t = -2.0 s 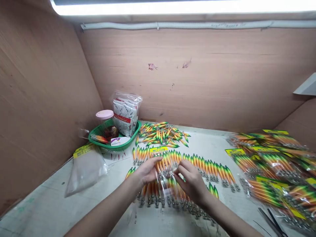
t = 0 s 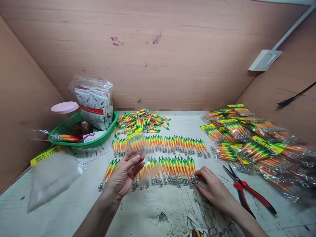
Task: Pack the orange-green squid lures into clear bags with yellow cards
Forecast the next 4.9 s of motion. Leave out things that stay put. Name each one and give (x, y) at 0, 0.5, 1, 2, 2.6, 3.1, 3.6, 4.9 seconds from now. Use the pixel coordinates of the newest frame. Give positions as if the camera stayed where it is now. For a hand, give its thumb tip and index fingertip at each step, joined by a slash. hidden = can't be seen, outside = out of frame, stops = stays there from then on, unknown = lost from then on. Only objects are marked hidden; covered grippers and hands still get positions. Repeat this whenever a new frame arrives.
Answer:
clear bag with yellow card: (141, 155) (146, 170) (146, 171) (149, 170) (150, 171) (153, 173) stops
orange-green squid lure: (193, 168) (199, 168) (166, 185) (149, 171) (148, 172) (150, 174) (151, 175) (152, 175)
orange-green squid lure: hidden (190, 168) (190, 168) (190, 168) (190, 168) (194, 167) (164, 197) (155, 174)
left hand: (137, 159)/(135, 153) (148, 164)/(145, 160) (152, 166)/(149, 163) (146, 163)/(154, 160) (143, 162)/(153, 160) (148, 164)/(156, 161) (150, 165)/(156, 161) (154, 169)/(159, 164)
right hand: (199, 182)/(196, 180) (204, 181)/(202, 179) (177, 204)/(170, 203) (186, 189)/(180, 182) (196, 181)/(192, 178) (198, 180)/(197, 177) (177, 223)/(173, 218) (168, 189)/(170, 192)

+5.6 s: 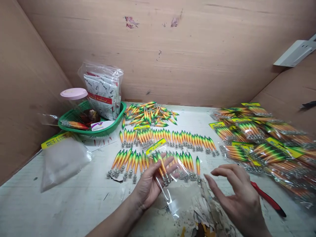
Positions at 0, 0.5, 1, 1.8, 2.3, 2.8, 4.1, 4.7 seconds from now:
orange-green squid lure: (198, 167) (198, 165) (186, 192) (164, 163) (163, 164) (163, 165) (164, 168) (164, 168)
orange-green squid lure: hidden hidden (191, 164) (191, 164) (194, 163) hidden (169, 167) (168, 166)
left hand: (161, 160)/(163, 155) (159, 158)/(164, 155) (160, 160)/(164, 156) (161, 161)/(162, 154) (161, 161)/(161, 156) (163, 162)/(164, 157) (164, 163)/(167, 162) (160, 161)/(169, 160)
right hand: (208, 177)/(212, 176) (199, 180)/(198, 179) (203, 223)/(199, 215) (198, 180)/(194, 176) (202, 178)/(199, 177) unknown

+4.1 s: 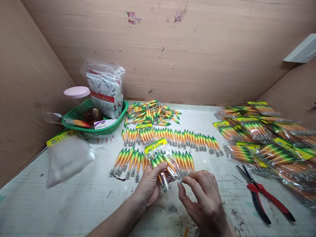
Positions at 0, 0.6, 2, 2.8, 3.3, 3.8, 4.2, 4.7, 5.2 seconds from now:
clear bag with yellow card: (163, 165) (165, 165) (166, 166) (162, 166) (160, 164) (161, 165) (162, 165) (166, 166) (166, 140)
orange-green squid lure: (172, 167) (171, 165) (174, 168) (167, 163) (165, 162) (167, 164) (168, 166) (171, 167) hidden
orange-green squid lure: (192, 163) (192, 163) (192, 163) (192, 163) (196, 162) (188, 165) (177, 169) (176, 166) hidden
left hand: (167, 162)/(170, 161) (163, 160)/(172, 159) (167, 163)/(175, 164) (162, 159)/(166, 157) (162, 159)/(164, 156) (163, 160)/(165, 156) (164, 161)/(167, 160) (167, 163)/(172, 162) (161, 136)/(168, 136)
right hand: (184, 183)/(184, 183) (182, 185)/(184, 184) (177, 185)/(182, 179) (205, 176)/(207, 173) (205, 179)/(202, 177) unknown

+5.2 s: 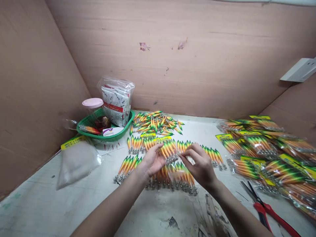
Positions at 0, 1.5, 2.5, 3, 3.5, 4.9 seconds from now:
clear bag with yellow card: (168, 150) (168, 144) (172, 144) (168, 142) stops
clear bag with yellow card: (78, 162) (78, 162) (78, 162) (75, 162) (33, 158) (162, 168)
orange-green squid lure: hidden (192, 177) (192, 177) (192, 177) (192, 177) (189, 183)
right hand: (182, 156)/(183, 159) (178, 150)/(176, 149) (184, 151)/(182, 147) unknown

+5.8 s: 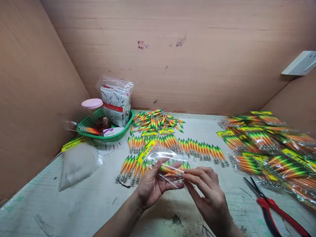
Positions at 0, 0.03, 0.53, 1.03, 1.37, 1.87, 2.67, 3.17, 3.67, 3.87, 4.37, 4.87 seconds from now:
orange-green squid lure: (169, 170) (168, 170) (159, 169) (155, 170) (156, 170) (158, 172) (157, 171) (158, 172) (158, 171) (157, 170) (157, 170) (158, 172)
orange-green squid lure: hidden hidden (189, 170) (192, 170) (201, 168) (179, 193) (169, 172) (168, 170) (163, 170) (160, 168) (161, 169) (162, 170)
orange-green squid lure: hidden hidden hidden hidden hidden hidden hidden hidden hidden (184, 169) (188, 170) (181, 192)
left hand: (162, 159)/(170, 158) (163, 160)/(171, 158) (159, 161)/(167, 155) (155, 159)/(164, 154) (157, 160)/(164, 154) (160, 161)/(169, 158) (160, 160)/(167, 157) (160, 161)/(167, 157) (160, 160)/(167, 155) (156, 158)/(164, 154) (158, 159)/(164, 155) (160, 160)/(165, 156)
right hand: (189, 180)/(184, 177) (189, 180)/(183, 177) (204, 183)/(198, 178) (199, 187)/(194, 184) (208, 186)/(204, 183) (190, 212)/(184, 212) (187, 191)/(179, 190) (187, 189)/(181, 187) (184, 190)/(174, 184) (202, 183)/(197, 177) (198, 185)/(195, 186) (195, 210)/(187, 206)

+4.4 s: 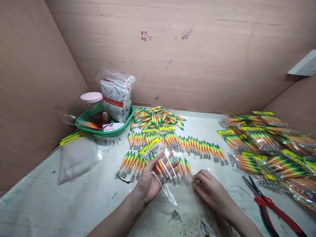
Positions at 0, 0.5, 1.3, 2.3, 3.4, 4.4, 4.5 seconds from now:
orange-green squid lure: (188, 167) (182, 189) (167, 166) (165, 166) (166, 166) (163, 166) (163, 167)
orange-green squid lure: hidden hidden (183, 167) (187, 190) (171, 165) (167, 165) (168, 166)
left hand: (158, 156)/(164, 152) (161, 157)/(165, 153) (163, 159)/(166, 153) stops
right hand: (198, 183)/(195, 183) (195, 207)/(188, 204) (200, 181)/(198, 175) (213, 216)/(205, 210) (185, 177)/(186, 182) (199, 177)/(194, 174) (197, 179)/(190, 176)

